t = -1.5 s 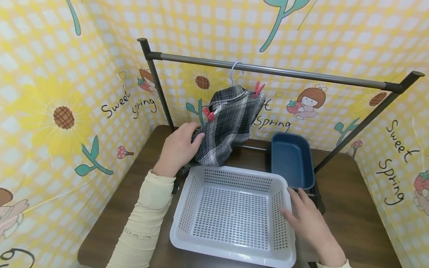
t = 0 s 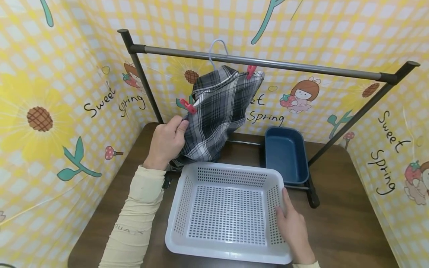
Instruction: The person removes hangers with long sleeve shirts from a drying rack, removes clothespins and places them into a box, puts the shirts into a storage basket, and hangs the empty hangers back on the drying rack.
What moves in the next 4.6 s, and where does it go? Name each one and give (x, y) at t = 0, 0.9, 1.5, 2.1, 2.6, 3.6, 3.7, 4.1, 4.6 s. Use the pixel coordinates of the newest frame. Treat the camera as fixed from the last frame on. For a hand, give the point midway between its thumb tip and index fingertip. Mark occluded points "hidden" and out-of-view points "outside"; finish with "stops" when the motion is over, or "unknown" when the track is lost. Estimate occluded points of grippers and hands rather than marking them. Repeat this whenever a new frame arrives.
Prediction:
gray plaid long sleeve shirt: (214, 119) (225, 126) (246, 128) (261, 143) (245, 171) (244, 179) (243, 180) (239, 188) (237, 194)
light blue hanger: (212, 57) (224, 79) (204, 65) (191, 54) (202, 103) (213, 120) (213, 121) (218, 132) (220, 147)
red clothespin: (251, 72) (278, 92) (317, 88) (336, 102) (291, 141) (289, 153) (289, 153) (287, 165) (283, 185)
red clothespin: (188, 106) (185, 121) (169, 123) (158, 124) (165, 148) (174, 158) (175, 159) (179, 166) (183, 179)
left hand: (178, 126) (176, 135) (163, 138) (156, 141) (161, 162) (168, 170) (169, 171) (169, 180) (171, 192)
right hand: (274, 196) (273, 195) (273, 195) (274, 196) (280, 210) (320, 172) (315, 168) (289, 160) (277, 177)

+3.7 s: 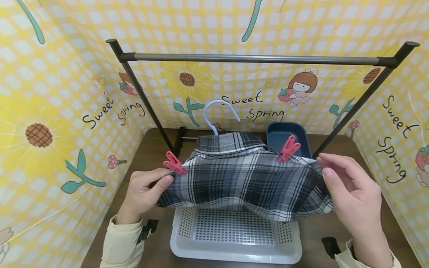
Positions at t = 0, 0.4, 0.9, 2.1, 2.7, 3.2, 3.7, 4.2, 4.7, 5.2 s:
gray plaid long sleeve shirt: (243, 180) (240, 189) (239, 195) (241, 199) stops
light blue hanger: (209, 122) (215, 133) (219, 148) (225, 158) stops
red clothespin: (289, 149) (288, 161) (285, 180) (312, 177) (331, 164) (331, 153) (330, 153) (331, 151) (323, 151) (326, 150)
red clothespin: (174, 164) (178, 171) (184, 183) (187, 190) stops
left hand: (167, 177) (169, 186) (172, 198) (176, 201) stops
right hand: (315, 163) (288, 157) (278, 175) (309, 169) (325, 155) (319, 155) (320, 156) (319, 156) (312, 157) (318, 157)

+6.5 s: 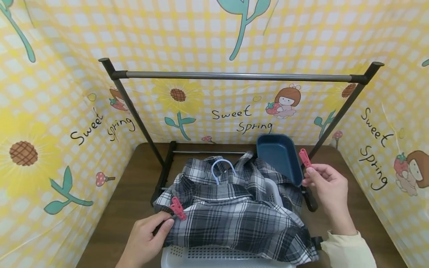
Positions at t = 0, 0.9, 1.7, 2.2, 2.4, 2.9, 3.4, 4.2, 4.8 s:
gray plaid long sleeve shirt: (231, 214) (231, 214) (232, 210) (231, 210) (231, 210) (231, 210) (223, 210) (236, 191) (239, 201)
light blue hanger: (214, 174) (213, 174) (215, 172) (215, 171) (214, 172) (215, 172) (215, 172) (225, 171) (233, 172)
red clothespin: (306, 159) (282, 154) (281, 162) stops
red clothespin: (178, 208) (176, 208) (178, 205) (178, 204) (178, 204) (179, 204) (180, 205) (186, 204) (191, 205)
left hand: (166, 220) (165, 220) (167, 216) (168, 214) (167, 216) (167, 216) (169, 217) (173, 216) (179, 218)
right hand: (298, 167) (279, 160) (278, 168) (281, 164) (282, 154) (258, 155) (225, 182) (181, 203) (178, 208)

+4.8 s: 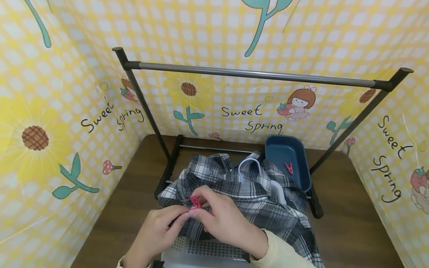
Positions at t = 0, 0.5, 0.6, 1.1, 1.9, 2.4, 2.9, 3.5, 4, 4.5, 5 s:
gray plaid long sleeve shirt: (245, 203) (244, 203) (244, 203) (247, 206) (256, 199) (234, 212) stops
light blue hanger: (240, 173) (243, 175) (243, 174) (241, 174) (234, 170) (228, 175) stops
red clothespin: (196, 203) (201, 204) (201, 205) (205, 212) (222, 195) (287, 154) (296, 153) (297, 156) (295, 157) (295, 166) (293, 169)
left hand: (182, 214) (180, 216) (180, 217) (179, 221) (176, 220) (171, 223) (169, 225) stops
right hand: (183, 204) (188, 206) (189, 207) (190, 210) (209, 194) (272, 155) (286, 154) (288, 158) (288, 162) (288, 169) (288, 174)

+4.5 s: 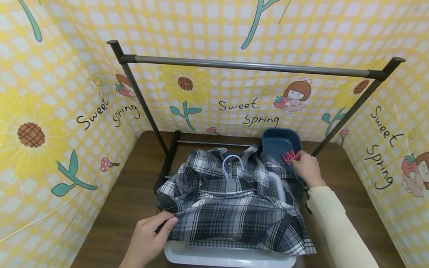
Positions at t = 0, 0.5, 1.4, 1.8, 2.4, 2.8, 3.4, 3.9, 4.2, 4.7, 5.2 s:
gray plaid long sleeve shirt: (235, 205) (234, 204) (233, 203) (233, 203) (233, 203) (234, 202) (233, 195) (235, 196) (234, 196) (233, 195) (230, 196)
light blue hanger: (225, 170) (224, 169) (223, 169) (222, 169) (223, 168) (213, 159) (196, 146) (198, 141) (199, 141) (195, 141) (191, 143)
left hand: (170, 219) (170, 219) (169, 217) (169, 218) (169, 217) (160, 215) (150, 210) (157, 206) (161, 204) (164, 202) (167, 199)
right hand: (285, 160) (285, 166) (281, 167) (279, 164) (278, 153) (273, 168) (282, 183) (283, 184) (283, 185) (278, 188) (273, 190)

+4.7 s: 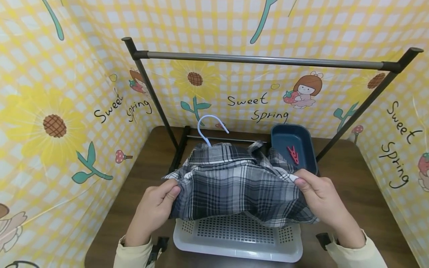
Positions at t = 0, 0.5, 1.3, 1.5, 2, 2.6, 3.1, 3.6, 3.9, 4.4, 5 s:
gray plaid long sleeve shirt: (239, 186) (236, 187) (229, 193) (227, 194) (226, 194) (233, 199) (234, 195) (230, 195) (238, 204) (239, 209) (237, 211)
light blue hanger: (202, 134) (199, 135) (181, 148) (175, 156) (174, 165) (170, 169) (188, 170) (190, 167) (209, 183) (216, 198) (227, 196)
left hand: (173, 190) (176, 187) (173, 188) (175, 191) (176, 196) (176, 194) (166, 179) (160, 178) (174, 187) (174, 202) (174, 201)
right hand: (284, 181) (279, 183) (271, 193) (267, 196) (266, 199) (303, 196) (297, 218) (271, 229) (282, 196) (286, 203) (299, 199)

